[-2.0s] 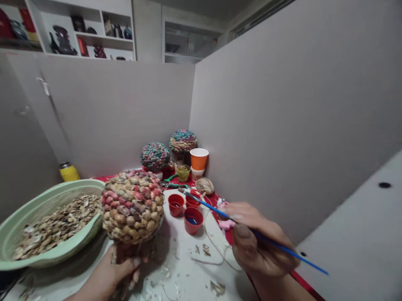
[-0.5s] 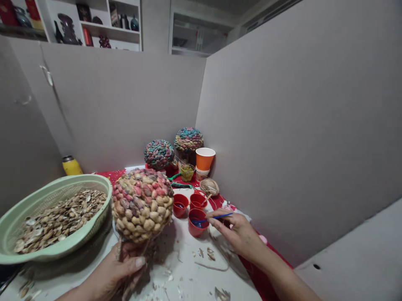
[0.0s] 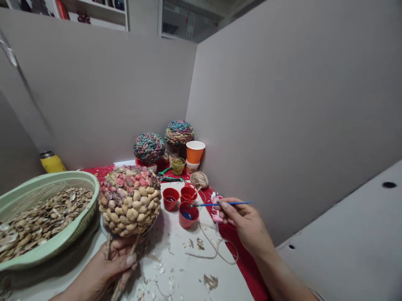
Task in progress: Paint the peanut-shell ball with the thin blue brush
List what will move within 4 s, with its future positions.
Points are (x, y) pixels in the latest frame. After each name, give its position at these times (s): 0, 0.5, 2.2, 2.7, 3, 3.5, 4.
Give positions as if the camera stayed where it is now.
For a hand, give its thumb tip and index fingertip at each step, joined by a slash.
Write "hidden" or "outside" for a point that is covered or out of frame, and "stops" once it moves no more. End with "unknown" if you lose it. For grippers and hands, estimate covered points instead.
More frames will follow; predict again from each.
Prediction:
thin blue paintbrush: (221, 204) (204, 190) (180, 218) (185, 219) (186, 219) (234, 209) (201, 210)
right hand: (221, 202)/(217, 204) (205, 188)/(201, 189) (180, 219)/(169, 215) (182, 222)/(172, 216) (181, 220)/(171, 215) (217, 207)/(214, 205) (198, 210)/(196, 215)

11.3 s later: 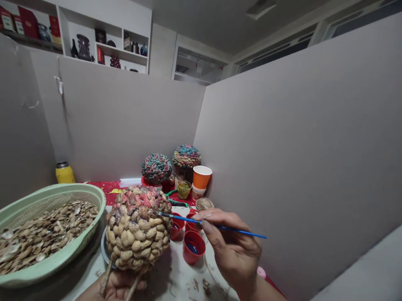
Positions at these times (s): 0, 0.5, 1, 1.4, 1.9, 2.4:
thin blue paintbrush: (210, 225) (210, 225) (237, 215) (216, 237) (209, 243) (213, 243)
right hand: (204, 222)/(205, 221) (204, 223)/(204, 221) (237, 215)/(243, 210) (213, 236)/(210, 240) (208, 242)/(205, 247) (207, 243)/(208, 245)

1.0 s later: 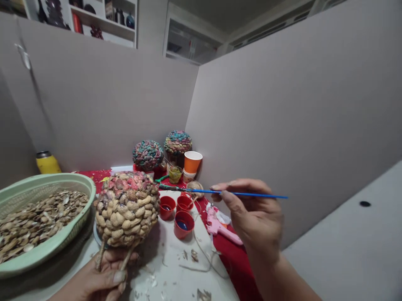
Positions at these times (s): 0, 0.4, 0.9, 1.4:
thin blue paintbrush: (223, 193) (204, 215) (197, 221) (201, 220)
right hand: (223, 193)/(229, 189) (201, 214)/(198, 218) (196, 220)/(194, 225) (196, 220)/(196, 223)

